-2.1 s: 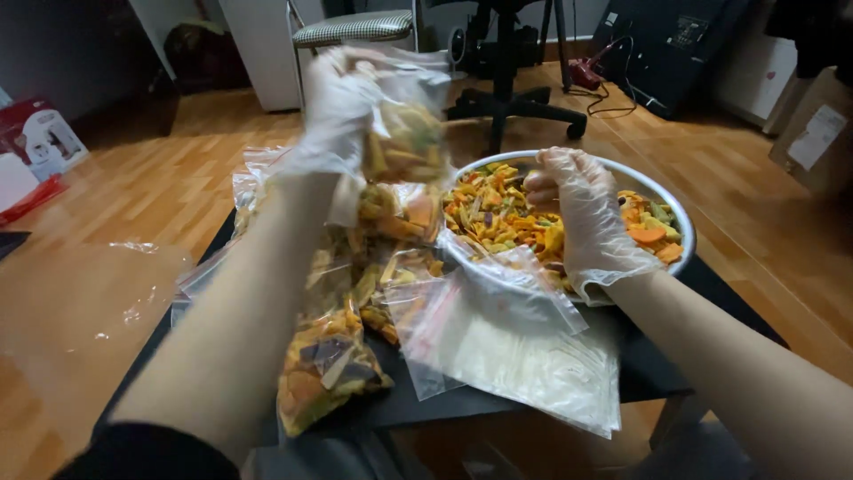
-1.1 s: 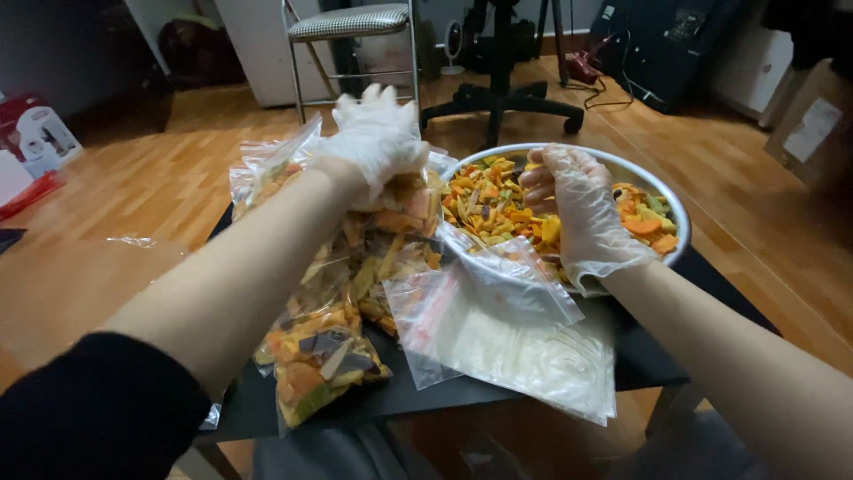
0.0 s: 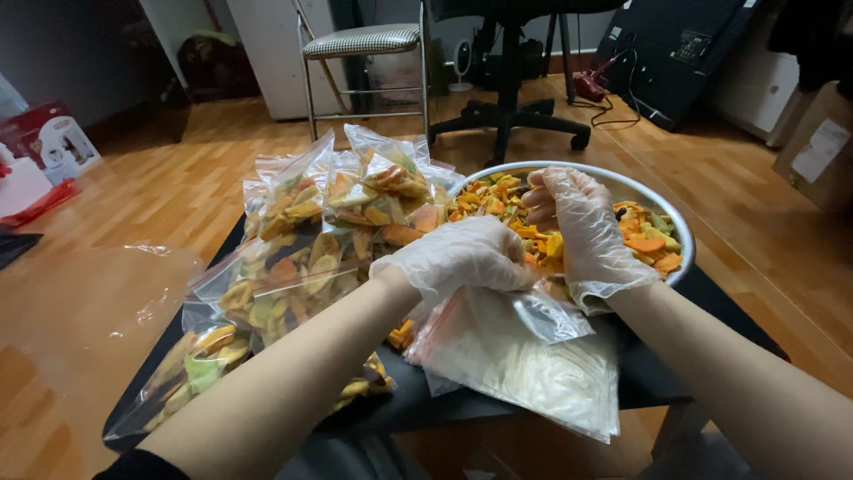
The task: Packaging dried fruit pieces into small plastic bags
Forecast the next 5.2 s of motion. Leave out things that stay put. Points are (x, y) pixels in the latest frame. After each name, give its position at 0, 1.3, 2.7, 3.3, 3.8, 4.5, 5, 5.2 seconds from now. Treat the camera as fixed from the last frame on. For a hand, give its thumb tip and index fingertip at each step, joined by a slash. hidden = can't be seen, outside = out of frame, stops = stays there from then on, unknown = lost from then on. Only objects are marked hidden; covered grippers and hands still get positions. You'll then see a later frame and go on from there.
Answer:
clear plastic zip bag: (544, 304) (477, 247) (484, 253) (486, 254) (481, 257) (503, 261) (499, 247) (448, 216)
left hand: (537, 288)/(527, 276) (484, 200)/(483, 209) (486, 210)/(487, 226) (486, 210)/(488, 226) (494, 222)/(486, 225) (515, 234)/(494, 245) (516, 217)/(506, 226) (520, 227)/(511, 239)
right hand: (540, 174)/(531, 179) (493, 222)/(500, 235) (480, 218)/(483, 230) (477, 212)/(485, 229) (465, 204)/(475, 226) (501, 149)/(491, 224) (529, 154)/(462, 221) (543, 138)/(473, 185)

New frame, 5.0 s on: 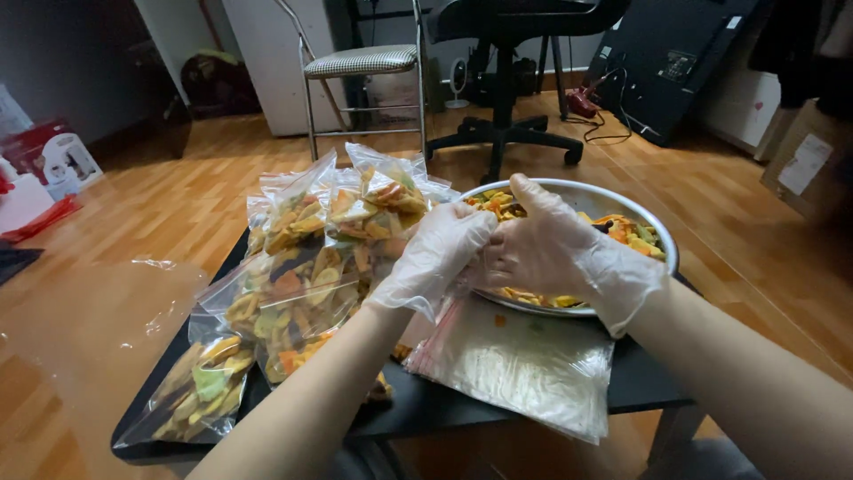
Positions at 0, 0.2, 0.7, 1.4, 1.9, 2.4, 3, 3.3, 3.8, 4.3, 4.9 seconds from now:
clear plastic zip bag: (493, 259) (446, 229) (469, 223) (472, 214) (476, 198) (501, 226) (470, 225) (434, 238) (452, 242) (453, 232) (455, 229)
left hand: (509, 230)/(500, 238) (512, 240)/(504, 251) (511, 188)/(505, 200) (506, 172)/(499, 177) (532, 245)/(530, 245) (482, 259)/(473, 218) (455, 226)/(443, 218) (411, 230)/(405, 225) (465, 267)/(435, 167) (462, 235)/(436, 226) (460, 247)/(433, 232)
right hand: (519, 174)/(458, 234) (531, 159)/(469, 201) (501, 141)/(454, 186) (506, 133)/(447, 144) (514, 134)/(461, 168) (490, 144)/(448, 197) (491, 151)/(450, 210) (489, 213)/(466, 213) (450, 195)/(432, 222) (485, 207)/(510, 192) (487, 249)/(483, 218)

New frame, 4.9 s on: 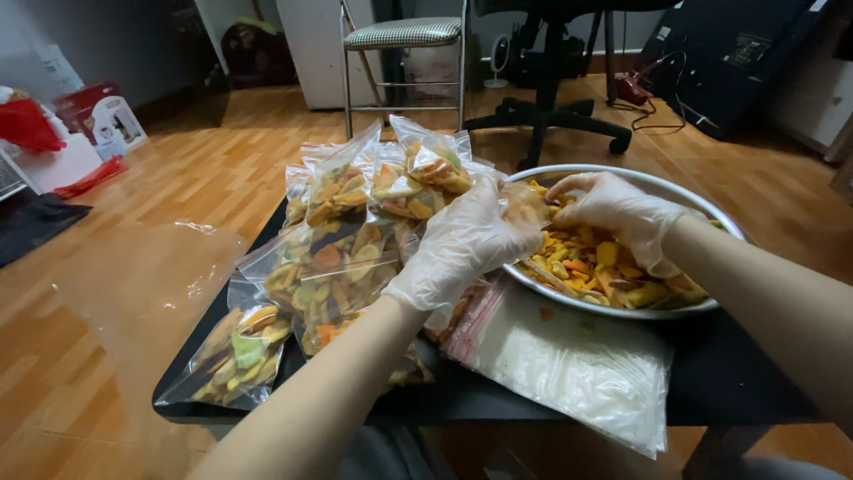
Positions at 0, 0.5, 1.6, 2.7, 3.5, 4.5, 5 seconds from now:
clear plastic zip bag: (517, 211) (539, 204) (540, 211) (525, 200) (518, 192) (520, 205) (543, 207)
handful of dried fruit pieces: (570, 216) (591, 183) (560, 190) (558, 197) (533, 181) hidden hidden
left hand: (523, 230)/(489, 213) (542, 231)/(504, 206) (548, 163)/(543, 173) (570, 203)/(525, 182) (572, 227)/(513, 190) (561, 249)/(480, 167) (590, 205)/(485, 159)
right hand: (543, 235)/(539, 202) (556, 188)/(539, 163) (568, 117)/(538, 151) (523, 141)/(519, 188) (517, 169)/(524, 178) (510, 182)/(507, 183) (529, 194)/(523, 189)

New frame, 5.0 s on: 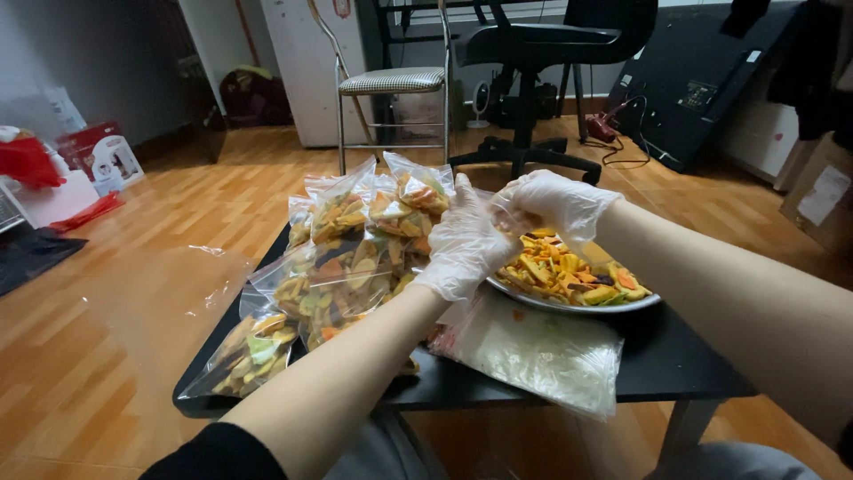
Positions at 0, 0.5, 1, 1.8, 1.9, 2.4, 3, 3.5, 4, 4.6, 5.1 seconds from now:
clear plastic zip bag: (504, 220) (486, 218) (476, 238) (470, 247) (470, 248) (471, 258) stops
handful of dried fruit pieces: hidden hidden (540, 240) (529, 182) (512, 175) (479, 191) hidden hidden hidden hidden hidden
handful of dried fruit pieces: hidden hidden hidden hidden hidden hidden hidden (532, 240) (537, 202) (483, 192) (481, 197)
left hand: (532, 214)/(456, 183) (512, 214)/(459, 197) (513, 199)/(483, 190) (459, 190)/(503, 205) (461, 189)/(503, 205) (464, 181)/(504, 201) (458, 189)/(504, 204) (457, 191)/(505, 210) (457, 192)/(506, 211) (458, 183)/(480, 197) (459, 188)/(490, 198)
right hand: (495, 212)/(490, 208) (527, 246)/(550, 241) (522, 261)/(522, 245) (517, 179)/(514, 171) (501, 174)/(497, 163) (457, 148)/(454, 176) (501, 163)/(499, 187) (489, 253)/(491, 232) (519, 205)/(508, 192) (482, 215)/(463, 210) (440, 186)/(456, 199)

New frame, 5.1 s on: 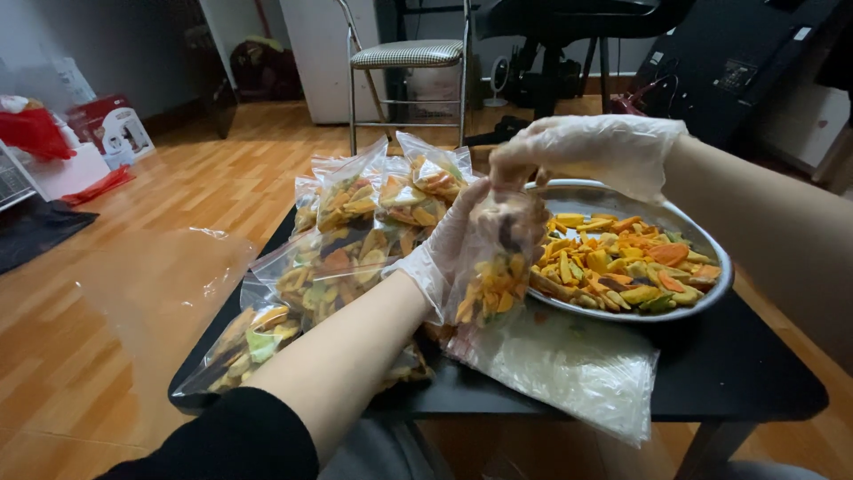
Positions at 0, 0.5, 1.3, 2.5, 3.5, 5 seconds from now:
handful of dried fruit pieces: hidden hidden hidden (563, 186) (509, 209) hidden
left hand: (490, 177)/(526, 190) (487, 179)/(535, 205) (490, 180)/(542, 200) (493, 181)/(540, 202) (493, 183)/(533, 172) (490, 192)/(541, 204)
right hand: (469, 176)/(485, 191) (514, 200)/(533, 207) (498, 171)/(501, 172) (561, 192)/(550, 187) (491, 164)/(475, 189) (553, 228)/(559, 223)

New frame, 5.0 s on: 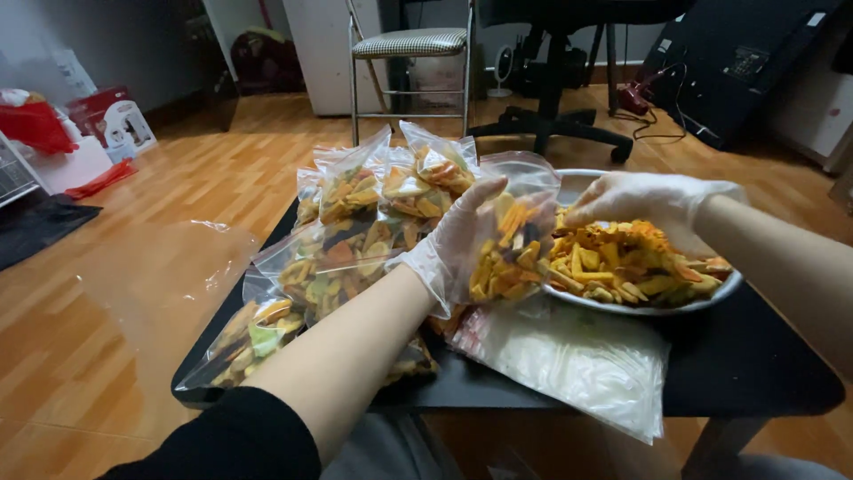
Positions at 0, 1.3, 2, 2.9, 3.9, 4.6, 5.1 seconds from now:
clear plastic zip bag: (512, 237) (513, 242) (528, 230) (512, 248) stops
left hand: (497, 182)/(550, 194) (505, 177)/(547, 181) (499, 172)/(552, 170) (523, 177)/(514, 178) (531, 190)/(530, 182) (472, 202)/(477, 201) (487, 185)/(482, 201)
right hand: (562, 219)/(568, 215) (511, 159)/(508, 195) (529, 167)/(532, 180) (548, 179)/(549, 186) (542, 180)/(549, 184) (554, 178)/(553, 183) (527, 183)/(529, 192)

